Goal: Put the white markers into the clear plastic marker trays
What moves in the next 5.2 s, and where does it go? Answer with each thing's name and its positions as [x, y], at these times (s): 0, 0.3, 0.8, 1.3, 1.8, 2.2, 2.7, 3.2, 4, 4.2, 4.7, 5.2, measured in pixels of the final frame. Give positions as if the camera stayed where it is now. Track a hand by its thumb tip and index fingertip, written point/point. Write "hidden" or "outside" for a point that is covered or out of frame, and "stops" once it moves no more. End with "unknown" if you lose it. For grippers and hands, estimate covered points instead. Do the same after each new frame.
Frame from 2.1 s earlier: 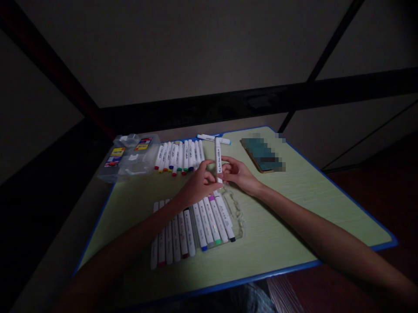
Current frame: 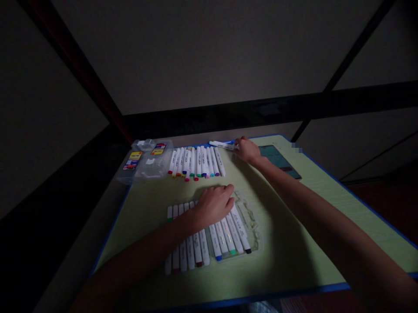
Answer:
white marker with light blue ends: [226, 146] [226, 147] [226, 149] [228, 160] [230, 168] [233, 166] [246, 168] [253, 177] [246, 206] [245, 209] [242, 210] [242, 214]
left hand: [231, 198]/[230, 197] [231, 198]/[230, 197] [231, 198]/[230, 198] [216, 168]/[201, 159] [208, 163]/[207, 164] [210, 163]/[207, 166] [227, 176]/[221, 175] [235, 186]/[236, 178] [243, 270]/[253, 231] [240, 281]/[253, 234] [235, 267]/[259, 249] [234, 269]/[258, 247]
right hand: [236, 149]/[235, 146] [236, 153]/[236, 151] [239, 153]/[239, 152] [244, 170]/[243, 170] [252, 172]/[251, 168] [252, 168]/[252, 162] [271, 158]/[265, 161] [268, 159]/[270, 159] [238, 182]/[234, 178] [235, 184]/[231, 180] [231, 191]/[227, 183] [230, 192]/[226, 186]

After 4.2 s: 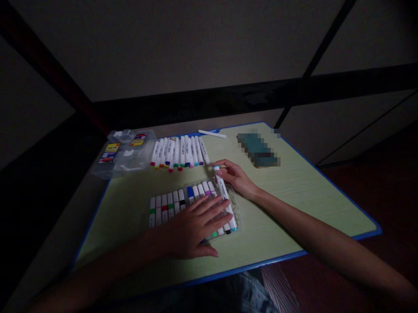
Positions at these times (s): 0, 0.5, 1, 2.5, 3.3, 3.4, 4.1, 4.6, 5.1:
left hand: [219, 260]/[232, 217] [215, 248]/[237, 230] [215, 250]/[237, 228] [216, 253]/[237, 229] [216, 249]/[237, 231] stops
right hand: [216, 172]/[213, 169] [213, 179]/[210, 172] stops

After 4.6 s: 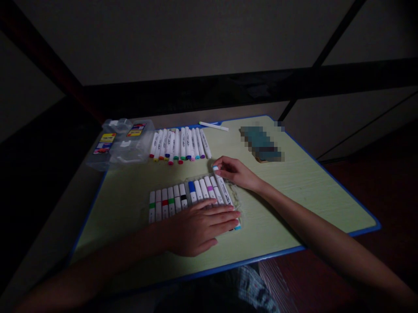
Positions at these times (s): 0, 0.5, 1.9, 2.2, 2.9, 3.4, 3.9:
white marker with light blue ends: [225, 194] [225, 194] [230, 179] [229, 174] [212, 159] [217, 144] [210, 143]
left hand: [217, 242]/[240, 226] [217, 243]/[240, 225] [215, 243]/[235, 212] [220, 249]/[235, 205] [216, 220]/[226, 190] [214, 220]/[226, 199] [216, 221]/[226, 203]
right hand: [215, 173]/[215, 170] [215, 173]/[215, 169] [232, 152]/[234, 148] [231, 150]/[226, 141] [215, 176]/[207, 163] [218, 154]/[215, 154] [213, 149]/[211, 152]

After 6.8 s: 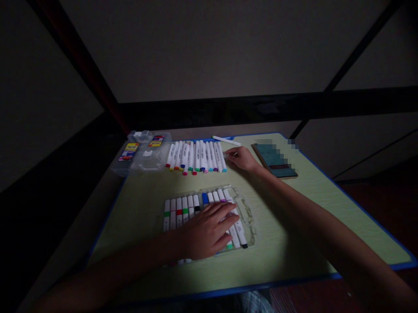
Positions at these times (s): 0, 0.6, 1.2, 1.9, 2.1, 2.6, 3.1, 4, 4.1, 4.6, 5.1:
white marker with lime green ends: [227, 141] [225, 141] [227, 142] [226, 136] [225, 131] [233, 145] [231, 169] [230, 164] [232, 161] [227, 159] [233, 168]
left hand: [231, 237]/[240, 222] [231, 239]/[240, 222] [231, 239]/[240, 222] [231, 236]/[239, 221] [233, 236]/[243, 220] [216, 160]/[225, 164] [230, 168]/[237, 174] [234, 173]/[238, 175] [233, 172]/[237, 174] [233, 171]/[233, 170] [239, 181]/[240, 180]
right hand: [230, 157]/[225, 157] [238, 144]/[237, 142] [237, 146]/[237, 144] [235, 141]/[235, 142] [234, 138]/[234, 137] [236, 146]/[238, 142] [236, 159]/[234, 153] [234, 152]/[232, 145] [235, 152]/[232, 144] [240, 168]/[239, 163] [244, 196]/[254, 193]

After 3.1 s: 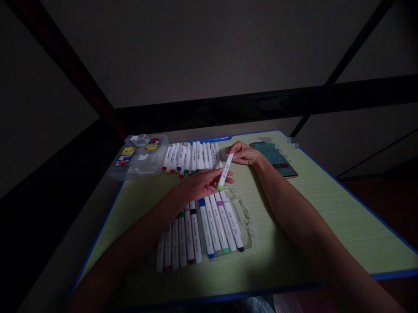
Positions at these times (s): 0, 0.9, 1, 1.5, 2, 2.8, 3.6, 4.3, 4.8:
white marker with lime green ends: [226, 170] [224, 166] [223, 164] [215, 163] [222, 171] [223, 183] [224, 189] [229, 198] [236, 209]
left hand: [225, 170]/[233, 176] [227, 175]/[232, 177] [226, 174]/[231, 176] [224, 175]/[225, 173] [232, 183]/[234, 183] [211, 157]/[214, 158] [213, 162]/[210, 162] [219, 170]/[217, 169] [226, 178]/[227, 183]
right hand: [232, 160]/[230, 153] [230, 153]/[228, 146] [231, 152]/[228, 145] [233, 170]/[232, 165] [237, 199]/[248, 196] [232, 205]/[245, 207] [236, 206]/[244, 217] [238, 235]/[258, 236] [244, 250]/[264, 243]

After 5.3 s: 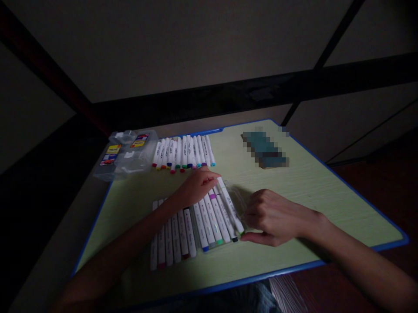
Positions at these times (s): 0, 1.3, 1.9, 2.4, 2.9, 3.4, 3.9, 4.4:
right hand: [241, 238]/[259, 231] [244, 239]/[259, 230] [250, 242]/[264, 225] [255, 249]/[235, 223] [254, 246]/[233, 224] [251, 244]/[235, 226] stops

